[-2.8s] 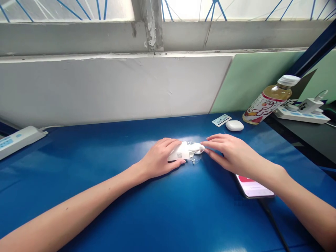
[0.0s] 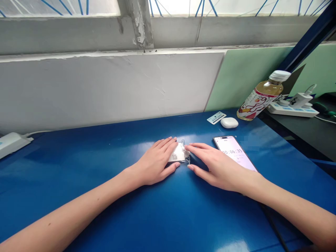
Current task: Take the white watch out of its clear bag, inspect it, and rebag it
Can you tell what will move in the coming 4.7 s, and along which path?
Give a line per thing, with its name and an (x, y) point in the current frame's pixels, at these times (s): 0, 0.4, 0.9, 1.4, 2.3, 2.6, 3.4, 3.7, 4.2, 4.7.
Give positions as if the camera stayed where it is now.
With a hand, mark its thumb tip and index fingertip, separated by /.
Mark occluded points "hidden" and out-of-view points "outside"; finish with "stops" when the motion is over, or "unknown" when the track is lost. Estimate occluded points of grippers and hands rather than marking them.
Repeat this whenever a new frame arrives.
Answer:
right hand: (192, 166)/(183, 150) (190, 163)/(181, 154) (192, 164)/(182, 150) (194, 165)/(182, 152) (189, 162)/(181, 153) (195, 162)/(182, 158) (191, 158)/(181, 158) (192, 159)/(183, 156) (190, 156)/(184, 156) (192, 156)/(184, 157)

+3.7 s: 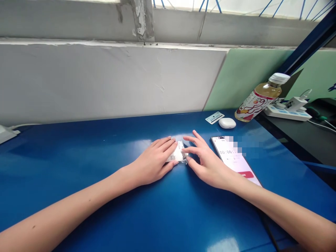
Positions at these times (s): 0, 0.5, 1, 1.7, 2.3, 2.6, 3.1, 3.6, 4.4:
left hand: (177, 162)/(180, 146) (177, 162)/(180, 146) (177, 162)/(180, 145) (177, 163)/(181, 145) (179, 169)/(185, 146) (173, 164)/(183, 145) (173, 163)/(177, 132) (178, 176)/(176, 140) (177, 173)/(175, 140)
right hand: (189, 158)/(181, 155) (188, 155)/(181, 156) (189, 156)/(181, 156) (183, 171)/(184, 170) (196, 152)/(185, 146) (187, 142)/(186, 142) (183, 133)/(179, 136) (190, 175)/(178, 140) (234, 154)/(224, 143)

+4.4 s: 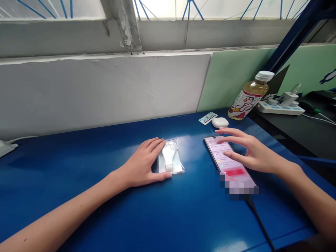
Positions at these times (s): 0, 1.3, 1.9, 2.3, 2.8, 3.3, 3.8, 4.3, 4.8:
left hand: (170, 176)/(168, 143) (171, 175)/(167, 142) (171, 175)/(166, 142) (171, 175)/(167, 142) (170, 175)/(168, 142) (171, 175)/(168, 143) (171, 176)/(168, 143) (172, 177)/(166, 143) (162, 161)/(166, 141)
right hand: (225, 153)/(215, 143) (231, 169)/(219, 137) (228, 160)/(218, 136) (229, 171)/(216, 139) (229, 166)/(217, 137) (229, 154)/(221, 131) (207, 163)/(194, 144) (180, 179)/(170, 142) (179, 159)/(180, 146)

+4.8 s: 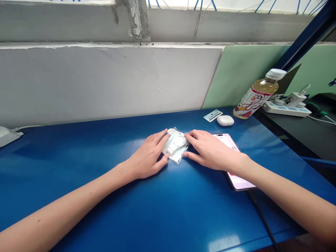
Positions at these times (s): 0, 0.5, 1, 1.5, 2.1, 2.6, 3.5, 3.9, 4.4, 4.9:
clear plastic bag with white card and round tag: (176, 146) (173, 146) (172, 147) (173, 147) (172, 145) (171, 136) (175, 144) (174, 145) (172, 149) (172, 149)
left hand: (167, 155)/(172, 136) (170, 158)/(172, 137) (171, 157)/(168, 137) (170, 157)/(168, 138) (171, 154)/(167, 137) (162, 145)/(167, 133) (168, 153)/(168, 134) (169, 152)/(167, 135) (171, 157)/(165, 142) (169, 159)/(170, 138)
right hand: (184, 154)/(185, 141) (183, 155)/(180, 137) (183, 158)/(181, 143) (183, 156)/(180, 142) (184, 152)/(179, 141) (183, 133)/(181, 137) (186, 154)/(180, 132) (185, 157)/(181, 133) (182, 158)/(177, 135) (181, 148)/(173, 136)

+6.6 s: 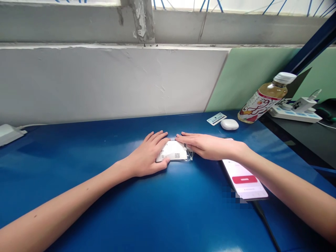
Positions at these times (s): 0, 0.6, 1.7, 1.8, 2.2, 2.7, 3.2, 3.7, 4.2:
white wristwatch: hidden hidden hidden hidden (176, 154) (176, 156) (177, 154) (191, 131) (172, 141)
clear plastic bag with white card and round tag: (174, 151) (164, 156) (158, 157) (158, 158) (157, 157) (158, 157) (159, 157) (158, 156) (142, 155)
left hand: (168, 160)/(172, 142) (156, 167)/(160, 147) (154, 168)/(157, 146) (153, 168)/(156, 148) (151, 167)/(155, 147) (152, 167)/(156, 148) (155, 169)/(157, 149) (153, 167)/(156, 148) (144, 155)/(141, 130)
right hand: (188, 147)/(175, 140) (183, 156)/(178, 152) (172, 161)/(169, 157) (172, 162)/(170, 159) (181, 157)/(180, 154) (174, 163)/(171, 153) (177, 159)/(172, 154) (198, 134)/(192, 126) (179, 143)/(177, 136)

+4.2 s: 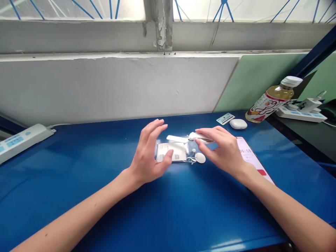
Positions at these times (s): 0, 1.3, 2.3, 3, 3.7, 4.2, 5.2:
white wristwatch: (191, 137) (179, 136) (179, 138) (179, 137) (182, 136) (181, 135) (185, 130)
left hand: (170, 149)/(170, 127) (183, 151)/(193, 159) (184, 153)/(195, 163) (179, 150)/(189, 157) (188, 156)/(193, 156) (189, 160)/(196, 161) (177, 146)/(193, 156)
right hand: (198, 139)/(195, 133) (182, 120)/(167, 127) (182, 124)/(167, 129) (180, 122)/(171, 125) (177, 123)/(175, 127) (175, 129)/(168, 127) (194, 115)/(178, 118)

